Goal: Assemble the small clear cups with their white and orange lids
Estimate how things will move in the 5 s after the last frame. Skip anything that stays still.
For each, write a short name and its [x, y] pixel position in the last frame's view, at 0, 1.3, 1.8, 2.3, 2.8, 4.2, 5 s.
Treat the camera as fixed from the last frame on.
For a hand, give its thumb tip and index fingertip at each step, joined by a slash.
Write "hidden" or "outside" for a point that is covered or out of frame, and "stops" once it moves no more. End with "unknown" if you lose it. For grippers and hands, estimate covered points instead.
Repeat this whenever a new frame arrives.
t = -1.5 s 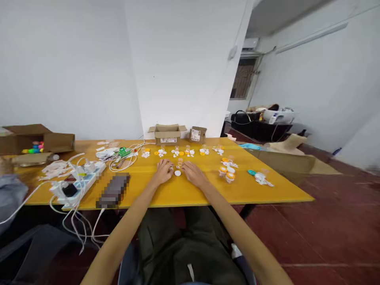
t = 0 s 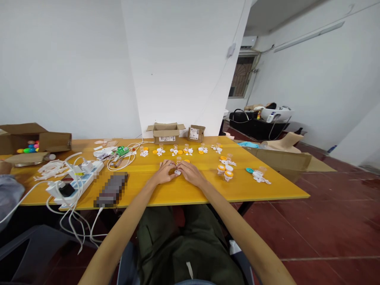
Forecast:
right hand: [178, 169]/[175, 172] [180, 172]/[175, 174] [179, 172]/[175, 173] [180, 172]/[175, 173] [183, 169]/[177, 168] [176, 175]/[174, 170] [175, 176]/[174, 171]

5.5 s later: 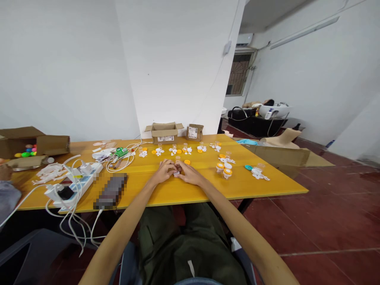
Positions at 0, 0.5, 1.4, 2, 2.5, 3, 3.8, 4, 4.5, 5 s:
left hand: [176, 171]/[177, 174] [176, 171]/[178, 174] [176, 171]/[178, 174] [176, 171]/[177, 173] [170, 170]/[175, 169] [166, 167]/[169, 164] [165, 166]/[170, 166] [165, 166]/[169, 167] [167, 164]/[170, 165] [171, 165]/[173, 167]
right hand: [175, 176]/[174, 171] [175, 176]/[173, 171] [174, 176]/[173, 170] [175, 176]/[173, 170] [182, 166]/[178, 163] [183, 169]/[173, 167] [187, 166]/[182, 165] [187, 166]/[182, 166] [183, 166]/[176, 164] [179, 166]/[175, 164]

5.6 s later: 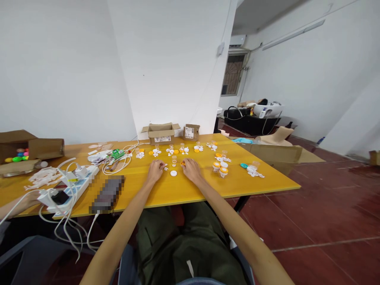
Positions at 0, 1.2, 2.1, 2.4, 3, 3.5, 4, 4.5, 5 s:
left hand: [163, 166]/[165, 168] [175, 174]/[174, 172] stops
right hand: [181, 166]/[180, 165] [175, 163]/[177, 168] [175, 163]/[179, 166] [177, 161]/[181, 164] [178, 161]/[181, 166] [176, 164]/[180, 168] [174, 167]/[176, 172] stops

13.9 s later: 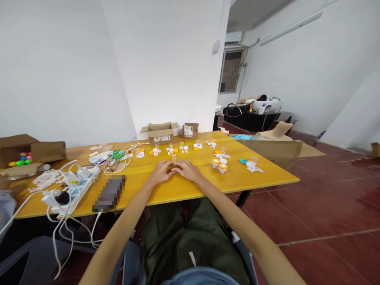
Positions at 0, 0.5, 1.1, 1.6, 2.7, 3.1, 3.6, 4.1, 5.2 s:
right hand: [170, 170]/[170, 170] [170, 170]/[169, 169] [171, 170]/[169, 169] [172, 168]/[170, 164] [172, 168]/[171, 166] [172, 170]/[170, 167] [172, 167]/[170, 165] [174, 163]/[171, 165] [172, 167]/[171, 165]

